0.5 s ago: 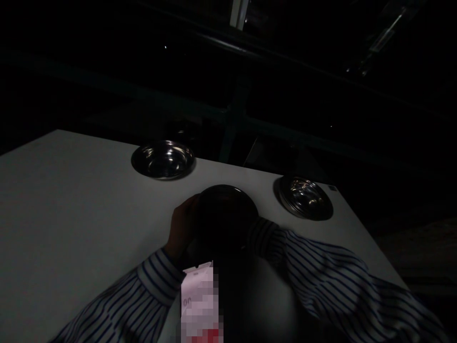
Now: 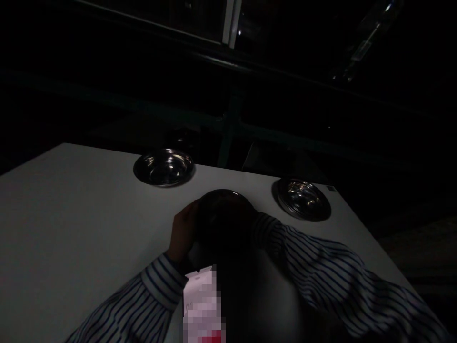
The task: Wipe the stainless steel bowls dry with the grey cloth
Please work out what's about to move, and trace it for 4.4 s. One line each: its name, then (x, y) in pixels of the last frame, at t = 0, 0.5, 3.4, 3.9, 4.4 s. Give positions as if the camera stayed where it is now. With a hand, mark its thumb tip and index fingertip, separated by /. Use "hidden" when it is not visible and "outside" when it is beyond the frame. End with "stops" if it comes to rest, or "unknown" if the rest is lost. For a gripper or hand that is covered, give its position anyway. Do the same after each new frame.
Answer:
left hand: (200, 205)/(205, 201) (196, 205)/(201, 202) (189, 204)/(192, 200) (191, 203)/(195, 202) (189, 204)/(194, 204)

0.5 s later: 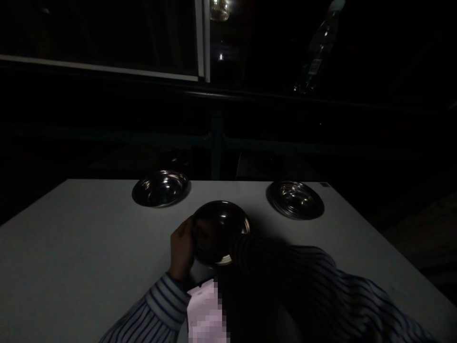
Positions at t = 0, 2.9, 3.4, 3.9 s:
left hand: (193, 220)/(198, 217) (186, 220)/(189, 217) (187, 219)/(192, 218) (186, 220)/(192, 220)

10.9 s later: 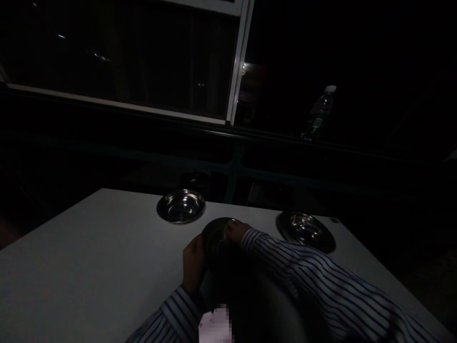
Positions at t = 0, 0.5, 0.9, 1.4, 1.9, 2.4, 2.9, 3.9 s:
stainless steel bowl: (224, 243) (223, 247) (231, 251) (231, 251) (228, 246) (226, 243) (223, 245) (223, 249)
grey cloth: (224, 238) (216, 233) (228, 227) (231, 229) (256, 262) hidden hidden hidden
left hand: (204, 235)/(211, 239) (197, 230)/(209, 243) (216, 224)/(211, 217) (228, 211)/(232, 211) unknown
right hand: (223, 233)/(220, 226) (214, 232)/(211, 225) (227, 220)/(224, 211) (236, 211)/(232, 199) (258, 268)/(250, 252) (230, 296)/(228, 280) (230, 299)/(227, 281) (227, 306)/(224, 289)

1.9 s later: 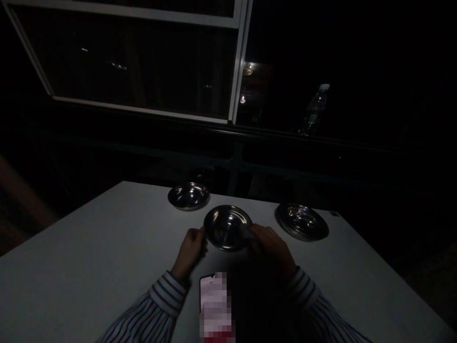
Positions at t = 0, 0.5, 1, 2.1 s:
right hand: (250, 242)/(244, 230) (227, 266)/(226, 253) (227, 267)/(225, 254) (224, 272)/(222, 259)

